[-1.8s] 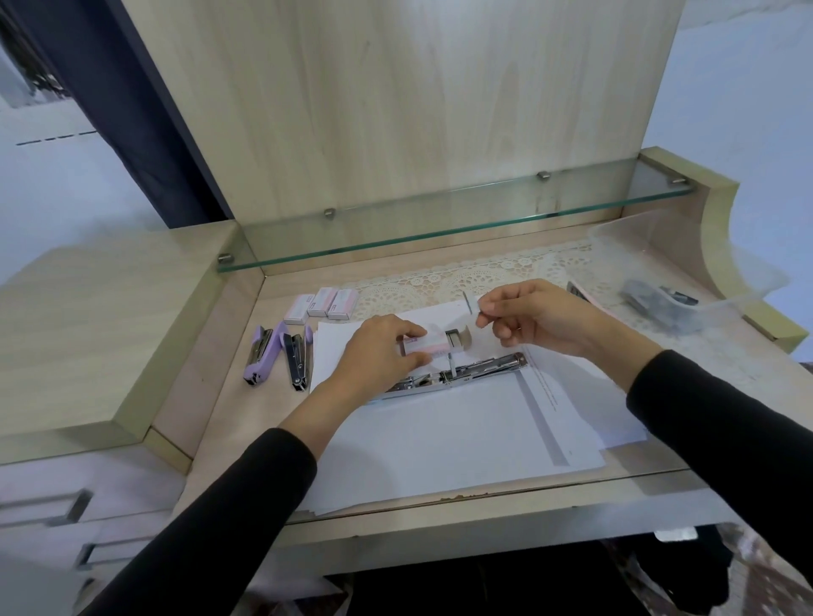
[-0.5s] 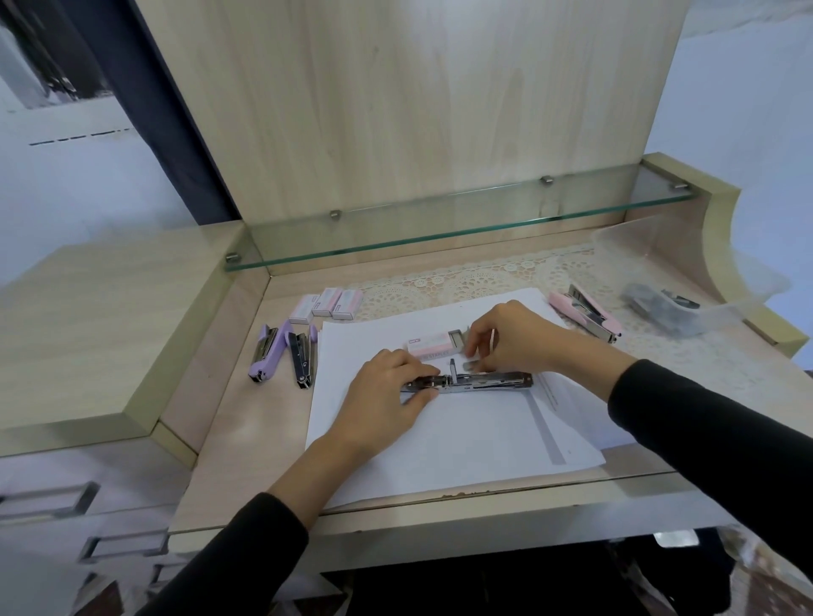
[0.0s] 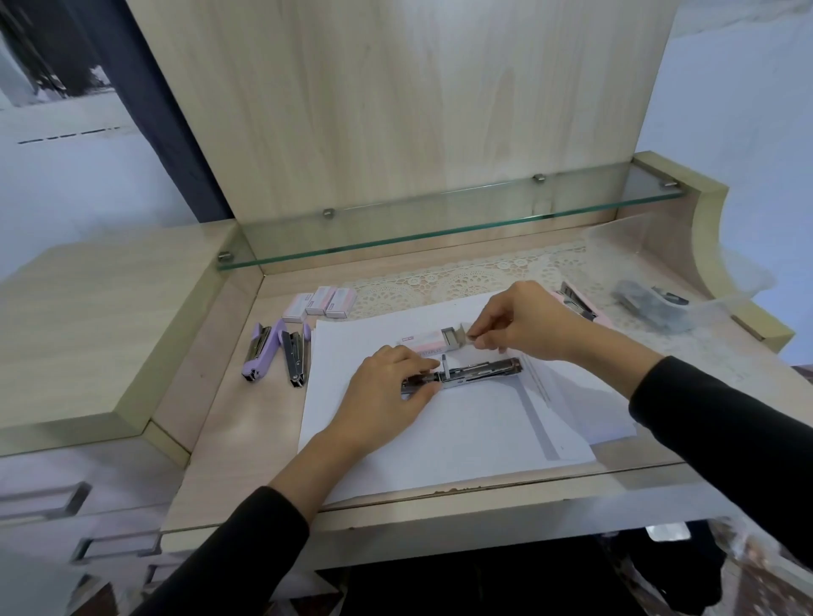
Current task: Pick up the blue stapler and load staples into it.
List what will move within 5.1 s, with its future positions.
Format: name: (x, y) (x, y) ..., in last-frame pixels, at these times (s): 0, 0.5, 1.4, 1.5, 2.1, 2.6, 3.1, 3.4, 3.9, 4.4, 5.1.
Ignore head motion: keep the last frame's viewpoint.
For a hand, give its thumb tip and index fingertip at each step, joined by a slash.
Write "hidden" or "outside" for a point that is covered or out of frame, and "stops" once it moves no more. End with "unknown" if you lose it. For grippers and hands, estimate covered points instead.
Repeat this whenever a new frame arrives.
strip of staples: (471, 339) (479, 351) (466, 364) (465, 364) hidden hidden hidden hidden hidden hidden hidden
left hand: (437, 378)/(436, 360) (442, 376)/(439, 373) (438, 380)/(435, 376) (436, 382)/(434, 375) (439, 379)/(437, 375) (436, 375)/(435, 370) (429, 381)/(429, 367) (429, 381)/(429, 367) (439, 381)/(454, 358) (429, 383)/(434, 351) (410, 347)/(405, 302)
right hand: (477, 344)/(470, 337) (491, 344)/(475, 340) (472, 359)/(463, 358) (473, 361)/(463, 358) (472, 369)/(461, 357) (486, 372)/(471, 364) (501, 361)/(489, 350) (505, 366)/(496, 363) (497, 376)/(486, 361) (494, 378)/(485, 363) (485, 375)/(482, 364)

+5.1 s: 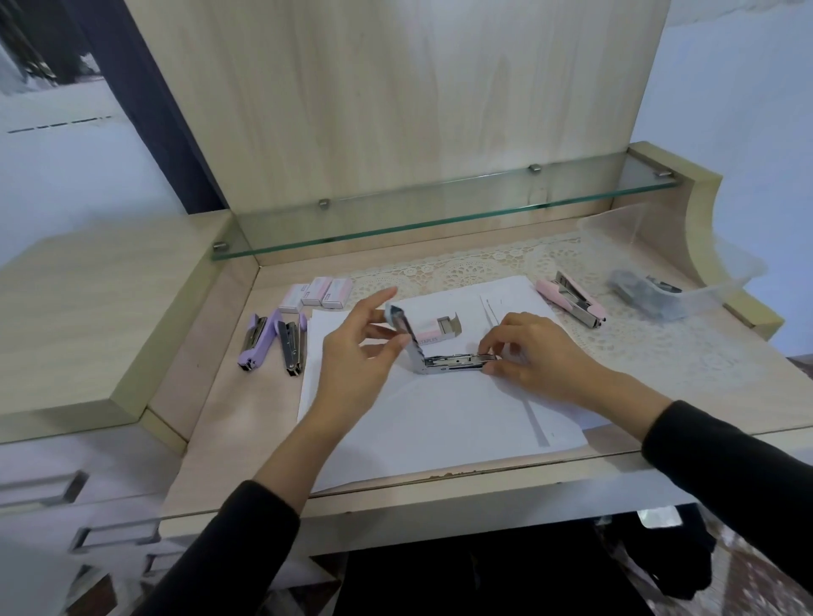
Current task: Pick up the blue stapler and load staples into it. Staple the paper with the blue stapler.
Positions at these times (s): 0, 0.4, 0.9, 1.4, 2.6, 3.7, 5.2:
light blue metal stapler: (434, 359) (460, 348) (448, 343) (448, 378) (448, 378) (448, 378) (448, 347)
small pink staple box: (431, 330) (431, 330) (431, 330) (431, 330) (412, 309) (364, 288) (372, 293)
left hand: (406, 335)/(400, 290) (453, 355)/(457, 319) (453, 361)/(442, 318) (456, 354)/(447, 356) (407, 325)/(401, 298) (346, 349)/(339, 340) (454, 354)/(446, 347)
right hand: (480, 363)/(477, 352) (486, 367)/(483, 344) (483, 349)/(477, 339) (480, 352)/(487, 344) (433, 304)/(432, 307) (381, 289)/(381, 279) (514, 337)/(497, 341)

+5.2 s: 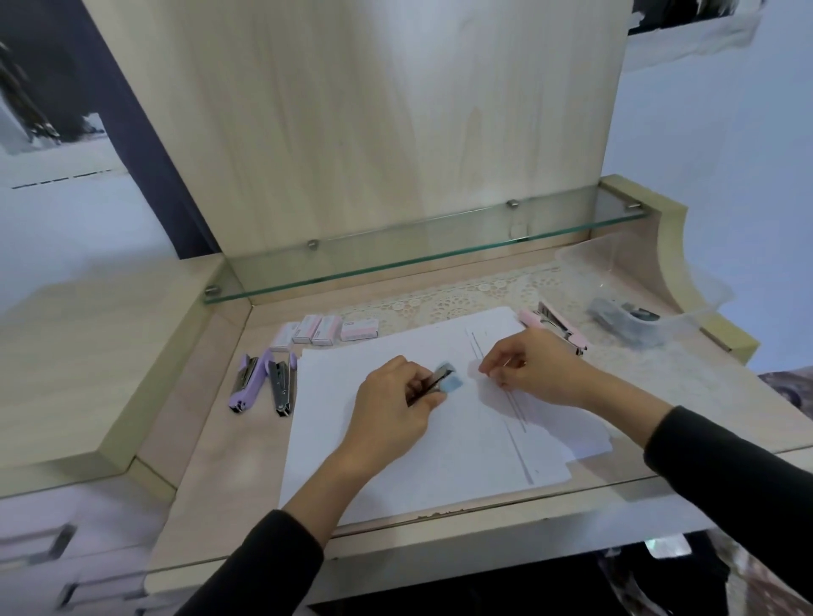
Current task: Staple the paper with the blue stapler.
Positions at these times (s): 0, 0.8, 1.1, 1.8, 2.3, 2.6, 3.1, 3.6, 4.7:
light blue metal stapler: (433, 382) (454, 368) (486, 354) (557, 342) (535, 327) (512, 305) (521, 309) (520, 315) (516, 318)
white paper with folded edge: (420, 419) (420, 419) (420, 419) (414, 428) (412, 427) (413, 412) (414, 410) (409, 409) (407, 409)
left hand: (440, 389)/(432, 382) (438, 368)/(426, 325) (459, 350)/(455, 318) (492, 363)/(472, 308) (475, 324)/(473, 313) (478, 301)/(480, 287) (482, 296)/(488, 277) (484, 295)/(493, 274) (486, 300)/(496, 278)
right hand: (497, 370)/(482, 375) (453, 380)/(461, 371) (463, 352)/(470, 348) (537, 352)/(529, 330) (511, 326)/(512, 319) (492, 303)/(494, 301) (491, 315)/(519, 318) (487, 320)/(512, 324) (488, 321)/(531, 322)

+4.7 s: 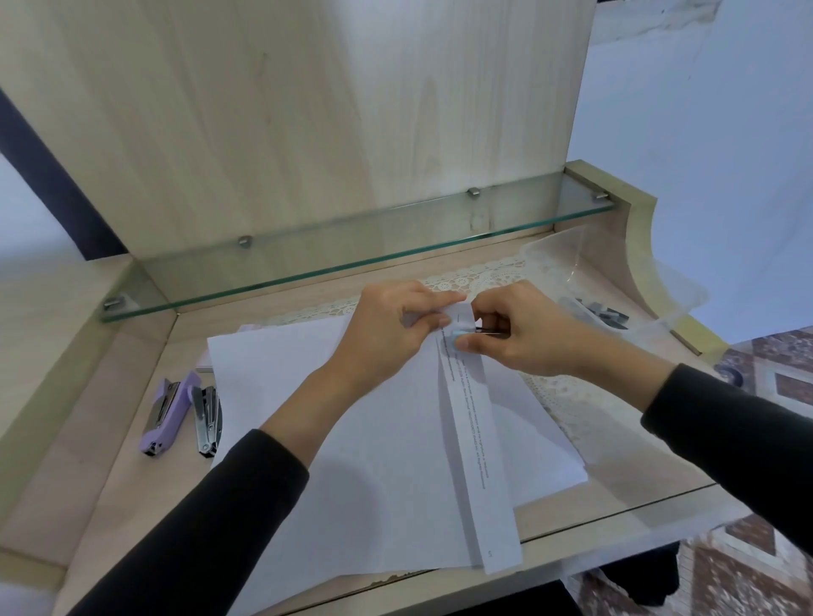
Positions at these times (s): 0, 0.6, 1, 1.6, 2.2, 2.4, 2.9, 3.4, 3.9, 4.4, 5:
light blue metal stapler: (480, 334) (483, 345) (485, 342) (481, 341) (481, 339) (480, 337) (525, 333) (519, 333) (481, 344) (496, 326) (503, 339)
white paper with folded edge: (358, 442) (353, 444) (353, 446) (355, 448) (360, 448) (358, 448) (355, 447) (354, 464) stops
left hand: (446, 312)/(457, 286) (432, 311)/(444, 285) (459, 329)/(450, 288) (438, 319)/(450, 290) (446, 317)/(457, 290) (447, 316)/(458, 291) (434, 321)/(448, 292) (444, 367)/(441, 338) (448, 416)/(425, 358) (451, 410)/(426, 354) (235, 380)/(246, 377)
right hand: (449, 337)/(497, 339) (451, 354)/(466, 351) (451, 348)/(454, 341) (445, 348)/(463, 347) (449, 346)/(482, 347) (449, 339)/(487, 344) (501, 303)/(518, 340) (517, 333)/(500, 315) (480, 346)/(491, 341) (492, 328)/(504, 317) (442, 402)/(434, 383)

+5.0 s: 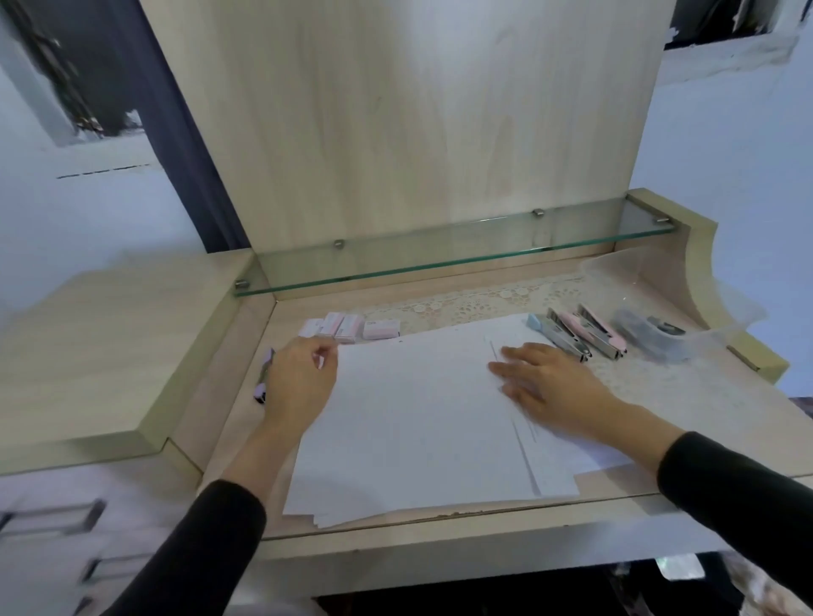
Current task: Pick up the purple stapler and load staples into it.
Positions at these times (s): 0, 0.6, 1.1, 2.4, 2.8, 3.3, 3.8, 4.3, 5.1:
purple and metal stapler: (302, 372) (299, 367) (313, 334) (472, 366) (466, 365) (461, 367) (457, 370) (454, 378) (434, 394)
left hand: (331, 349)/(338, 349) (319, 354)/(300, 380) (325, 348)/(304, 336) (477, 369)/(472, 359) (468, 365)/(466, 356) (457, 363)/(454, 356) (454, 367)/(448, 359) (444, 364)/(441, 357) (402, 402)/(400, 381)
right hand: (502, 384)/(493, 372) (510, 386)/(497, 371) (503, 380)/(490, 361) (478, 365)/(472, 354) (470, 363)/(466, 350) (470, 359)/(476, 360) (465, 361)/(469, 361) (477, 367)/(482, 364) (494, 389)/(491, 380)

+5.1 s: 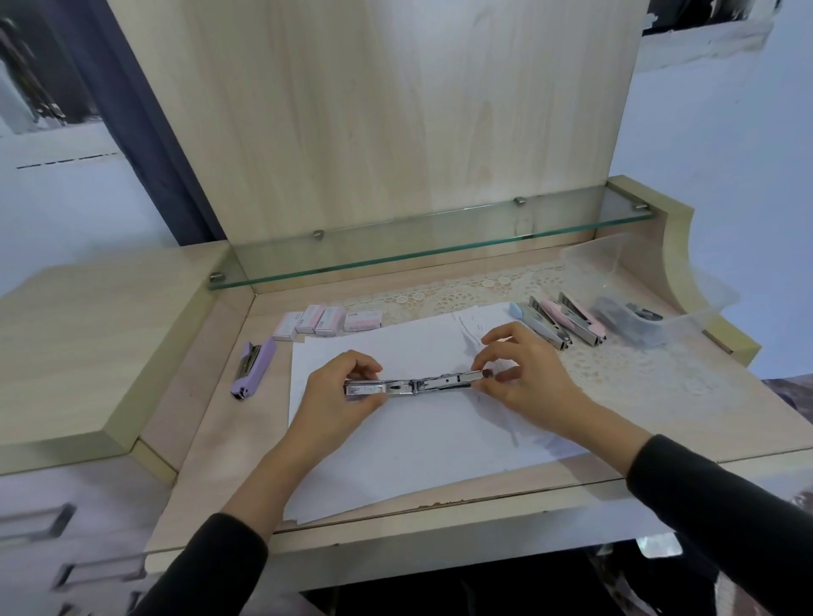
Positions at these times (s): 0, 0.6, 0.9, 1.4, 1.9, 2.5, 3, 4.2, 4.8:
purple and metal stapler: (415, 385) (415, 387) (417, 386) (417, 385) (418, 384) (417, 385) (419, 384) (441, 384) (428, 387)
left hand: (383, 394)/(381, 373) (440, 388)/(457, 365) (442, 384)/(458, 375) (443, 377)/(454, 371) (443, 380)/(454, 369) (441, 381)/(454, 370) (440, 382)/(457, 371) (447, 386)/(462, 379) (458, 381)/(457, 382)
right hand: (476, 378)/(473, 369) (466, 387)/(458, 377) (462, 390)/(459, 378) (493, 376)/(480, 364) (477, 398)/(477, 398) (557, 300)/(547, 304) (633, 268)/(617, 269) (463, 388)/(464, 378) (465, 386)/(463, 376)

